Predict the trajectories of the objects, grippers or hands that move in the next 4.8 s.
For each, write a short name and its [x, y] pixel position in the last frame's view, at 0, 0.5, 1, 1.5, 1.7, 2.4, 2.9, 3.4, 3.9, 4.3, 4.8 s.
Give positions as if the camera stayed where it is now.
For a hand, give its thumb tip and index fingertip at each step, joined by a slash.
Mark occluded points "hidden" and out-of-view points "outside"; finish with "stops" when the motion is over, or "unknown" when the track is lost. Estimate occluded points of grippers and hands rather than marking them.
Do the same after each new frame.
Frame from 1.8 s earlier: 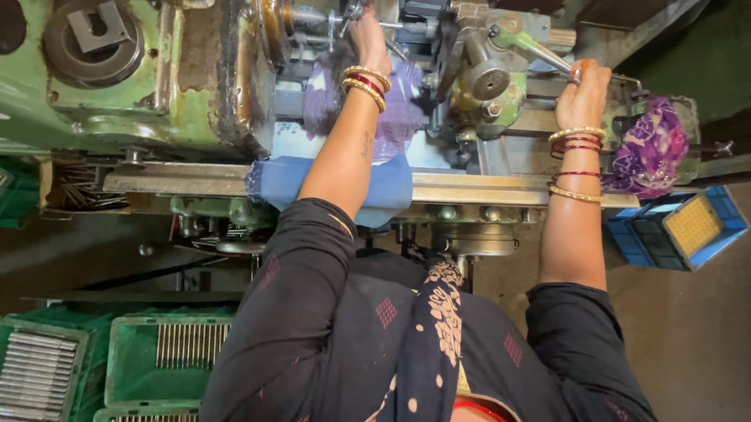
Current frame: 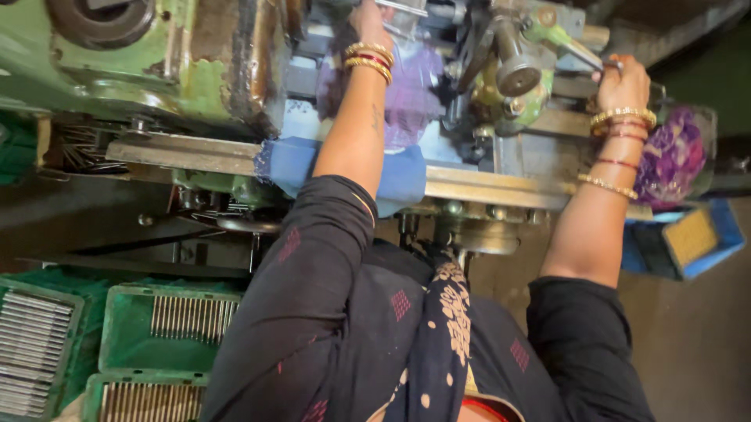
steel rod: [401, 8] [388, 32] [284, 90] [145, 168] [162, 208] [144, 285] hidden hidden hidden [227, 307] [218, 307]
steel rod: [397, 29] [396, 5] [388, 1] [388, 1] hidden hidden hidden hidden hidden hidden hidden
metal clamp ring with screw: hidden hidden hidden [102, 136] [161, 195] [165, 241] [173, 254] [203, 211] [230, 172] [218, 183] [237, 183]
left hand: outside outside [428, 47]/[416, 26] [109, 141]/[105, 130] [170, 191]/[153, 192] [166, 251]/[136, 243] unknown
right hand: [612, 58]/[605, 58] [625, 82]/[631, 70] [551, 190]/[558, 188] [407, 233]/[401, 221] [296, 231]/[295, 230] [173, 222]/[182, 233] [183, 244]/[189, 251] [199, 207]/[200, 208] [248, 170]/[253, 175] [228, 179]/[233, 184] [249, 179]/[253, 184]

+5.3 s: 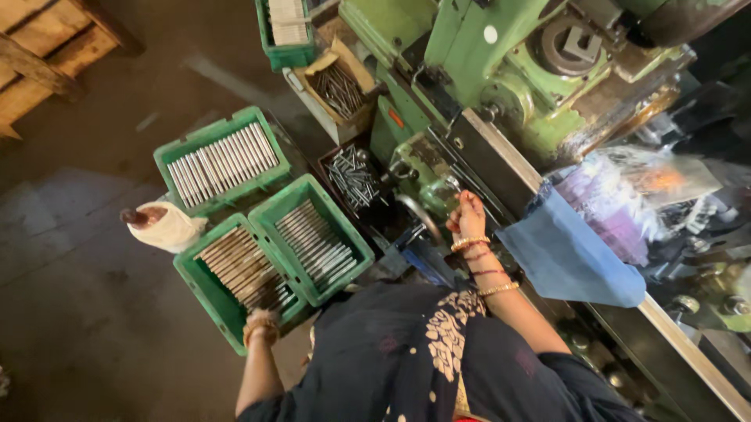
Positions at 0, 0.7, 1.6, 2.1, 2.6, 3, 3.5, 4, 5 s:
steel rod: hidden [245, 242] [426, 223] [416, 204] [396, 198] [381, 194] [429, 206] [458, 224] [652, 209]
metal clamp ring with screw: [453, 184] [460, 180] [443, 182] [438, 199] [407, 195] [383, 193] [429, 206] [458, 224] [646, 159]
left hand: [277, 309]/[264, 314] [254, 237]/[260, 237] [446, 187]/[446, 180] [450, 207]/[447, 195] [446, 230]/[433, 224] [406, 189]/[383, 198] [452, 203]/[428, 210] [487, 224]/[457, 227] [697, 165]/[695, 171]
right hand: [464, 191]/[460, 196] [472, 187]/[467, 193] [467, 189]/[459, 199] [449, 200]/[446, 211] [431, 236]/[443, 256] [503, 224]/[497, 228] [629, 273]/[624, 271] [685, 329]/[681, 327] outside

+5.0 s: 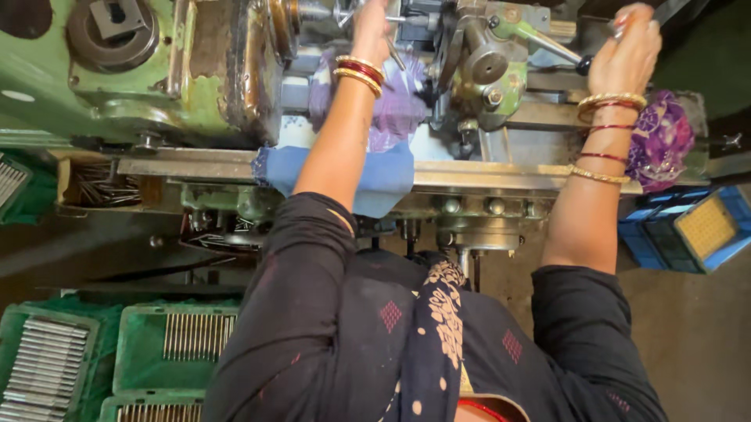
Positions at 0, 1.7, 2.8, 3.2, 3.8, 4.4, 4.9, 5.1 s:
steel rod: [401, 19] hidden [378, 36] [374, 51] [378, 52] [384, 53] [93, 213] [163, 248]
steel rod: [393, 53] hidden [378, 53] [379, 32] [373, 25] [367, 17] [367, 17] hidden
metal clamp ring with screw: [345, 16] hidden hidden hidden hidden [324, 15] stops
metal clamp ring with screw: hidden hidden hidden hidden hidden [417, 11] [67, 198] [155, 237]
right hand: [618, 40]/[622, 18] [587, 62]/[581, 55] [582, 53]/[578, 49] [584, 47]/[576, 44] [577, 70]/[573, 45] [537, 194]/[547, 184] [408, 218]/[406, 214] [307, 226]/[309, 228]

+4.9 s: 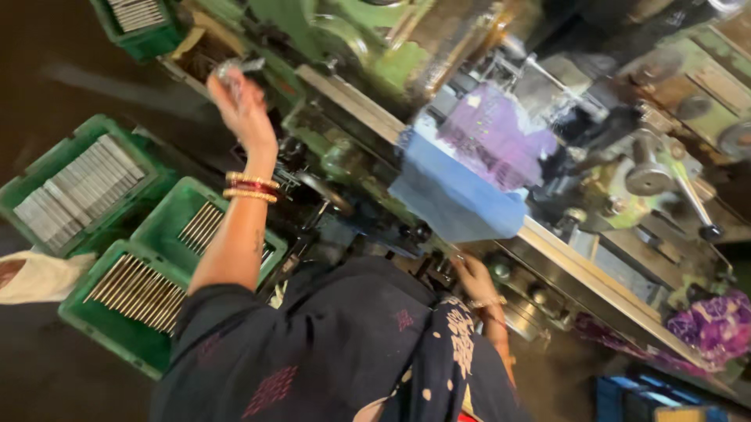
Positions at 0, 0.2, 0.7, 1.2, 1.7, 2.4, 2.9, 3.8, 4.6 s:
steel rod: [238, 96] [254, 156] [230, 187] [241, 165] [225, 249] hidden hidden hidden hidden
metal clamp ring with screw: [229, 73] [254, 143] [255, 168] [243, 158] [321, 148] [334, 165] [322, 164] [319, 170] [322, 149]
left hand: [250, 76]/[240, 69] [266, 139]/[250, 138] [259, 174]/[246, 157] [252, 153]/[244, 150] [227, 237]/[229, 226] [183, 320]/[186, 324] [194, 324]/[197, 330] [179, 308]/[183, 318] [308, 165]/[311, 140]
right hand: [452, 260]/[450, 255] [372, 214]/[371, 216] [276, 164]/[276, 175] [268, 150]/[266, 153] [334, 148]/[333, 155] [350, 169]/[346, 175] [338, 169]/[334, 177] [339, 172]/[334, 181] [340, 159]/[334, 168]

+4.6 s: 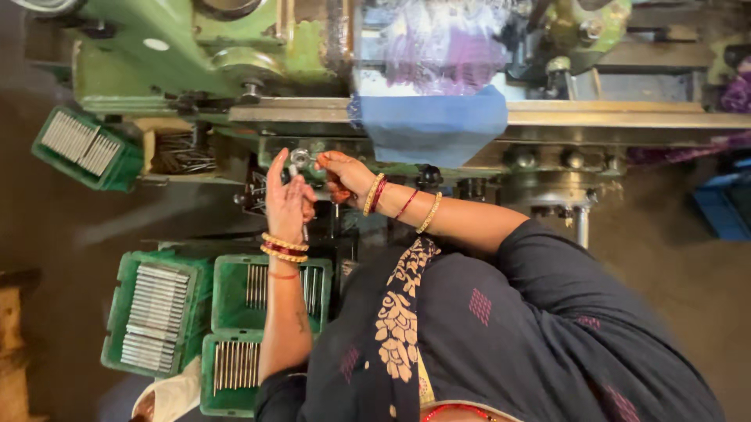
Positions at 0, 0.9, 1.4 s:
steel rod: [299, 205] [414, 164] [441, 158]
metal clamp ring with screw: [300, 158] [419, 124] [454, 116]
left hand: [297, 180]/[285, 157] [428, 141]/[423, 115] [462, 132]/[457, 105]
right hand: [321, 157]/[321, 167] [447, 126]/[444, 130] [485, 118]/[480, 124]

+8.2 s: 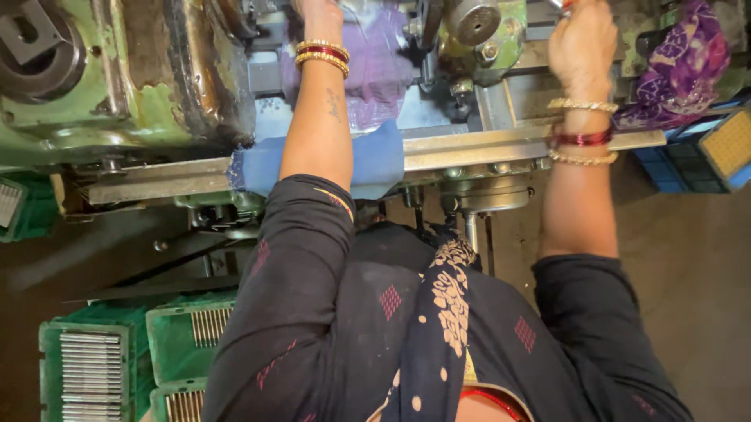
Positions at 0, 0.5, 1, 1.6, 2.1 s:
steel lever with black ball knob: [556, 5] outside outside hidden hidden
steel rod: hidden hidden [311, 43] [185, 252] hidden
metal clamp ring with screw: hidden hidden [382, 7] [179, 244] [190, 273]
left hand: [366, 0]/[354, 10] [368, 18]/[355, 23] [393, 13]/[384, 10] [191, 233]/[172, 238] [194, 275]/[179, 280]
right hand: [566, 10]/outside [746, 49]/[734, 40] [541, 157]/[543, 148] [293, 222]/[287, 227] [186, 267]/[198, 271]

